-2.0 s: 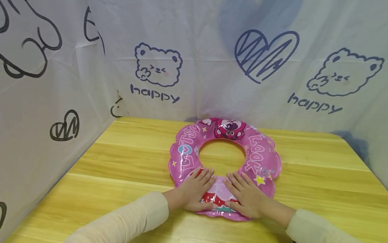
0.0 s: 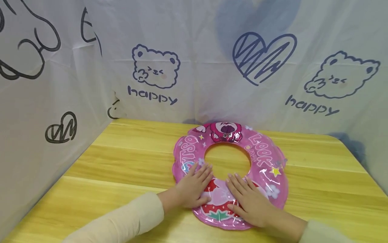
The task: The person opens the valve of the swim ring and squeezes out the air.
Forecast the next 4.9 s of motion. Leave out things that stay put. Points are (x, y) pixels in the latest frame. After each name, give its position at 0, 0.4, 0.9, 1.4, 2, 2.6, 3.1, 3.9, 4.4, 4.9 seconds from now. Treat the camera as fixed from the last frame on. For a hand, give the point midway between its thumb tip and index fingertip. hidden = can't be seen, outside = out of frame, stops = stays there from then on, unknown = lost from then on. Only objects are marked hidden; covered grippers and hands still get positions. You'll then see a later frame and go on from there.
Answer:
left hand: (211, 182) (215, 186) (217, 189) (217, 189) (217, 188) (217, 186) (215, 182) (205, 162) stops
right hand: (224, 188) (222, 191) (223, 192) (223, 192) (223, 191) (224, 189) (223, 191) (242, 172) stops

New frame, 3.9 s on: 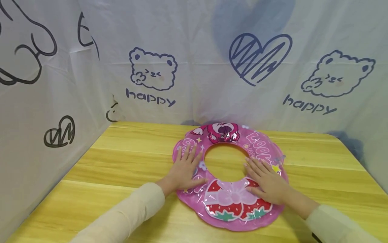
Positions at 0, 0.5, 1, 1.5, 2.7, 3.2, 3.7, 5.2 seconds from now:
pink inflatable swim ring: (230, 175) (229, 172) (229, 169) (229, 167) (228, 166) (229, 168) (229, 171) (229, 175)
right hand: (241, 173) (242, 173) (242, 173) (242, 172) (242, 172) (240, 173) (240, 175) (223, 192)

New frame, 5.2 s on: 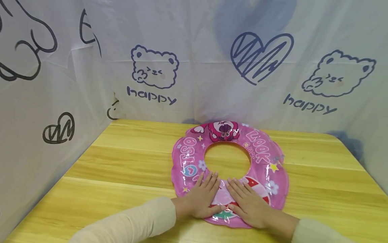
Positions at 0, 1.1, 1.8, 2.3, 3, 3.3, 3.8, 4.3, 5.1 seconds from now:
right hand: (224, 191) (224, 190) (224, 190) (224, 190) (224, 190) (224, 190) (224, 190) (225, 189) (233, 193)

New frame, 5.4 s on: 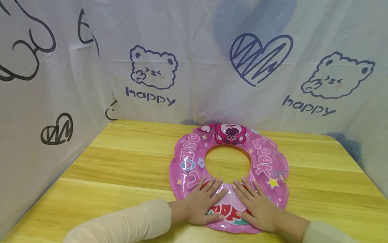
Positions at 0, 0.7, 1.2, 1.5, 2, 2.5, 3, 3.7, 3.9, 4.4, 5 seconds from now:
pink inflatable swim ring: (229, 177) (229, 177) (227, 176) (227, 176) (227, 176) (225, 176) (220, 175) (212, 173) (212, 173) (213, 173) (215, 173)
right hand: (231, 195) (231, 193) (229, 193) (230, 193) (228, 193) (219, 196) (226, 174) (239, 165) (237, 170) (231, 181) (230, 187)

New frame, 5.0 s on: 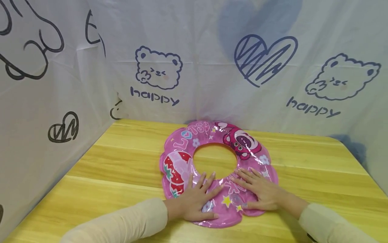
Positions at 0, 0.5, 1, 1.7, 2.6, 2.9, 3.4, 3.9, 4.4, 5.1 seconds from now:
pink inflatable swim ring: (219, 173) (219, 174) (222, 172) (223, 173) (226, 174) (227, 175) (227, 173) (226, 166) stops
right hand: (233, 187) (232, 189) (230, 190) (228, 192) (242, 172) (249, 164) (249, 167) (247, 168) (245, 169) (243, 171)

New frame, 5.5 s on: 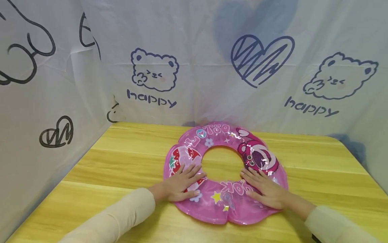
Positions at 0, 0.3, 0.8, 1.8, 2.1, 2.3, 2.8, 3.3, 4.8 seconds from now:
left hand: (200, 178) (201, 181) (203, 184) (203, 185) (204, 183) (210, 187) (215, 193) (216, 196) (212, 193)
right hand: (240, 178) (239, 179) (238, 181) (237, 183) (235, 184) (231, 190) (227, 195) (226, 197) (221, 204)

